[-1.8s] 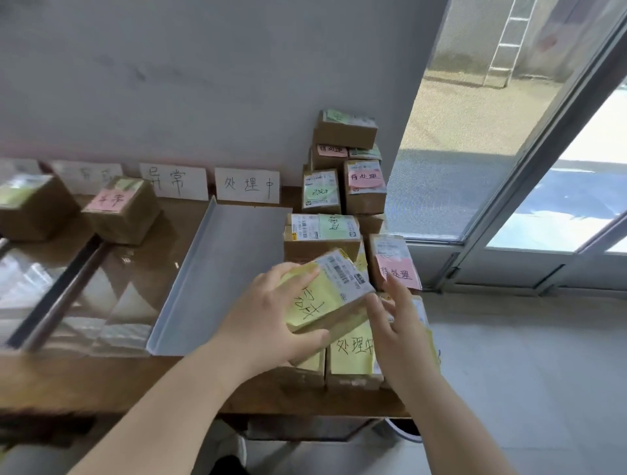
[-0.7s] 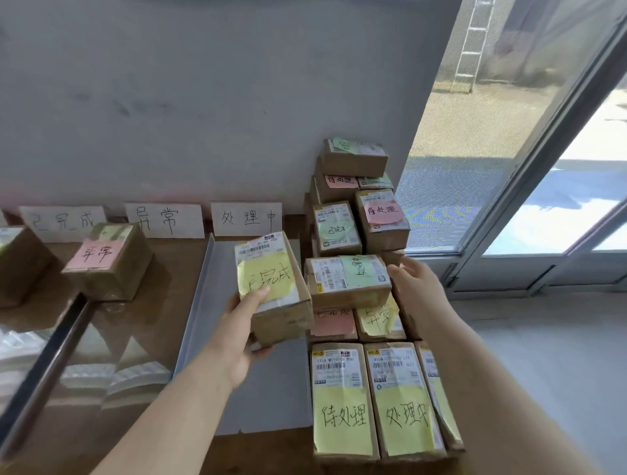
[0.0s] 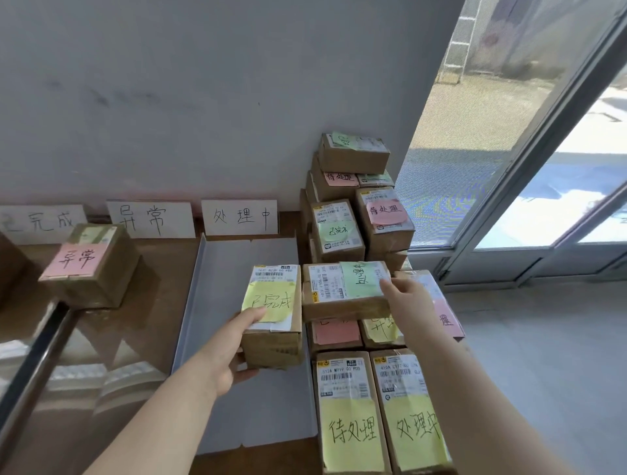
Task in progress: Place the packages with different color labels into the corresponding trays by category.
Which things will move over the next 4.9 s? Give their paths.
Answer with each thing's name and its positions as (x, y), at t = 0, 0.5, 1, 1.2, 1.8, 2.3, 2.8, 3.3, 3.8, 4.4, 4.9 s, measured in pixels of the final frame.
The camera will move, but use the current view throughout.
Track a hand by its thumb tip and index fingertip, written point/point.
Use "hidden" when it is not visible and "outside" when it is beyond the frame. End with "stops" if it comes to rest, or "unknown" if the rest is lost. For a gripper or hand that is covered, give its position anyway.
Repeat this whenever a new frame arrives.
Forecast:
box with yellow 已完成 note: (272, 313) (250, 294) (295, 305) (294, 317) (205, 320) (58, 320) (50, 326) (78, 274) (79, 268) (14, 279) outside
small box with green 处理中 note: (347, 289) (345, 283) (362, 288) (361, 298) (287, 301) (131, 327) (180, 306) (217, 263) stops
left hand: (267, 309)/(270, 316) (246, 303)/(251, 300) (307, 333)/(297, 314) (308, 349)/(302, 331) (197, 380)/(190, 330) outside/(2, 327) outside/(9, 335) (11, 279)/(47, 276) (21, 267)/(57, 270) outside outside
right hand: (384, 277)/(382, 280) (377, 299)/(386, 276) (369, 342)/(382, 313) (385, 340)/(386, 326) (305, 344)/(308, 335) (96, 380)/(151, 346) (171, 334)/(191, 329) (222, 270)/(233, 271) (222, 266)/(237, 265) outside/(17, 275) outside

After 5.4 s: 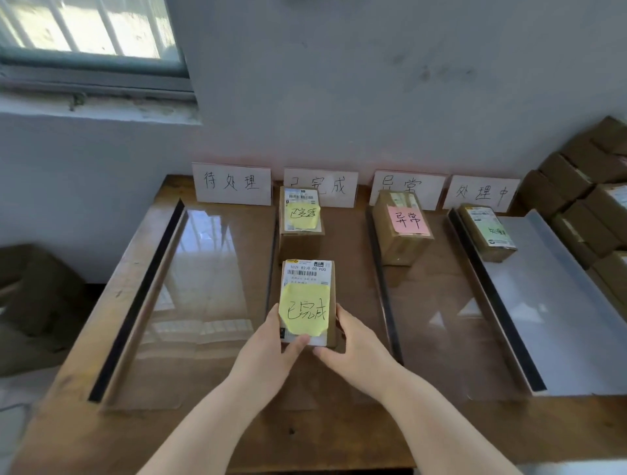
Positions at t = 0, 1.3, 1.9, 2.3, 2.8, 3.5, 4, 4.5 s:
box with yellow 已完成 note: (308, 303) (296, 277) (301, 279) stops
left hand: (307, 331)/(289, 298) (286, 294)/(270, 255) (359, 299)/(347, 253) (587, 371)/(567, 311) outside outside outside outside/(605, 215)
right hand: (310, 343)/(318, 298) (311, 297)/(320, 262) (379, 303)/(384, 258) (599, 379)/(596, 320) outside outside outside outside

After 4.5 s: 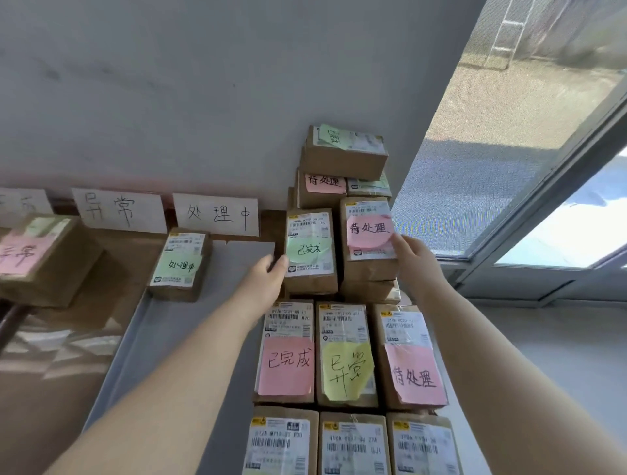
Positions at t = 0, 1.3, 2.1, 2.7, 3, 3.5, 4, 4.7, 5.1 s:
box with green 已完成 note: (311, 251) (284, 260) outside outside outside outside outside outside outside
box with pink 待处理 note: (369, 236) (361, 247) (197, 340) (15, 399) (32, 341) outside outside outside outside
left hand: (287, 253)/(273, 250) (270, 298)/(262, 268) (7, 437)/(8, 374) outside outside outside outside outside outside
right hand: (389, 231)/(389, 243) (384, 291)/(376, 263) (185, 425)/(187, 364) outside outside/(9, 397) outside outside outside outside

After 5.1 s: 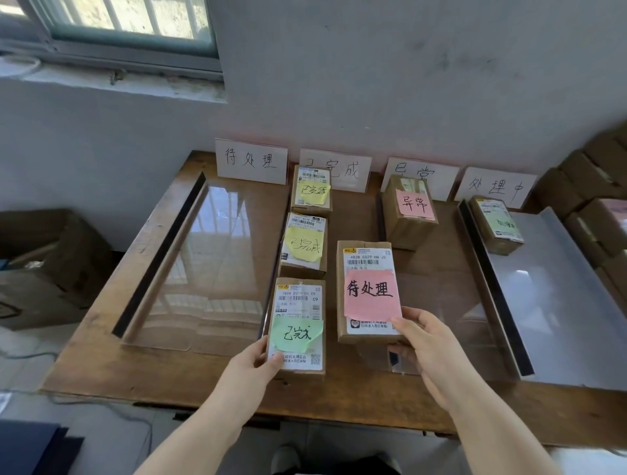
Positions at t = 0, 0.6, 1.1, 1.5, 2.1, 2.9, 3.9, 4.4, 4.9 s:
box with green 已完成 note: (298, 326) (294, 321) (297, 309) stops
box with pink 待处理 note: (369, 291) (384, 286) (382, 280) (375, 280) (371, 269) (318, 265) (217, 242) (216, 213) (217, 201)
left hand: (280, 352)/(270, 331) (280, 351)/(264, 309) (301, 357)/(307, 315) (308, 344)/(309, 300) (378, 318)/(351, 251) (314, 329)/(288, 262) (178, 250)/(173, 212) (191, 218)/(181, 188) (181, 211)/(178, 185)
right hand: (390, 316)/(392, 308) (404, 313)/(405, 304) (402, 306)/(402, 298) (395, 305)/(398, 295) (414, 298)/(417, 284) (357, 300)/(356, 279) (196, 246)/(211, 226) (204, 213)/(212, 201) (201, 195)/(221, 177)

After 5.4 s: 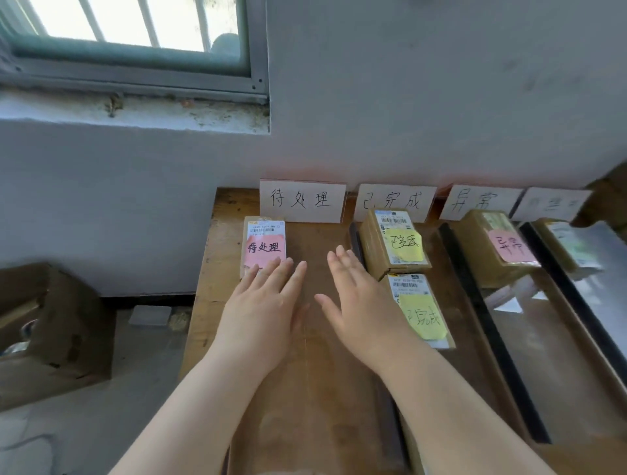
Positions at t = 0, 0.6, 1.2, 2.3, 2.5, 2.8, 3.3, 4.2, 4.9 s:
left hand: (303, 300)/(294, 273) (607, 417)/(591, 352) outside outside outside outside outside outside outside
right hand: (316, 289)/(328, 242) outside outside outside outside outside outside outside outside

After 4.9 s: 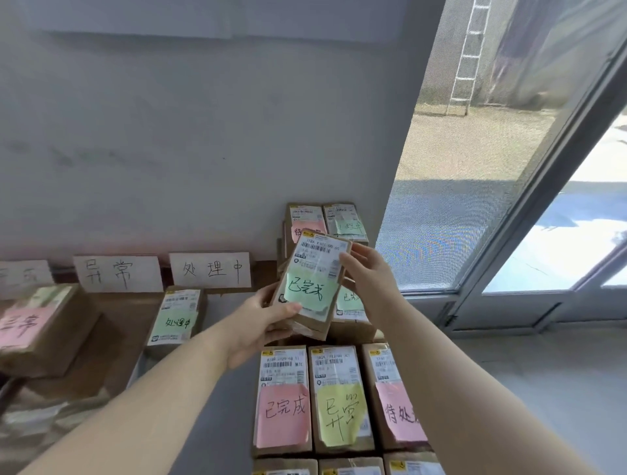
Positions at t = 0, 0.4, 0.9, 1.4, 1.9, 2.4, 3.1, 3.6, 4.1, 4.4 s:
box with green 已完成 note: (312, 282) (284, 261) (287, 251) (288, 250) (281, 240) (219, 284) (188, 391) (137, 473) outside outside
box with taped green 处理中 note: (345, 223) (345, 223) (344, 230) (344, 229) (338, 218) (283, 285) (255, 410) outside outside outside
left hand: (309, 311)/(295, 289) (282, 274)/(278, 270) (285, 259)/(282, 258) (287, 258)/(283, 258) (278, 262)/(274, 255) (197, 332)/(196, 305) (157, 474)/(160, 434) outside outside outside
right hand: (341, 255)/(346, 247) (365, 231)/(375, 235) (354, 235)/(360, 247) (353, 233)/(358, 246) (356, 240)/(365, 239) (296, 335)/(310, 311) outside/(292, 438) outside outside outside

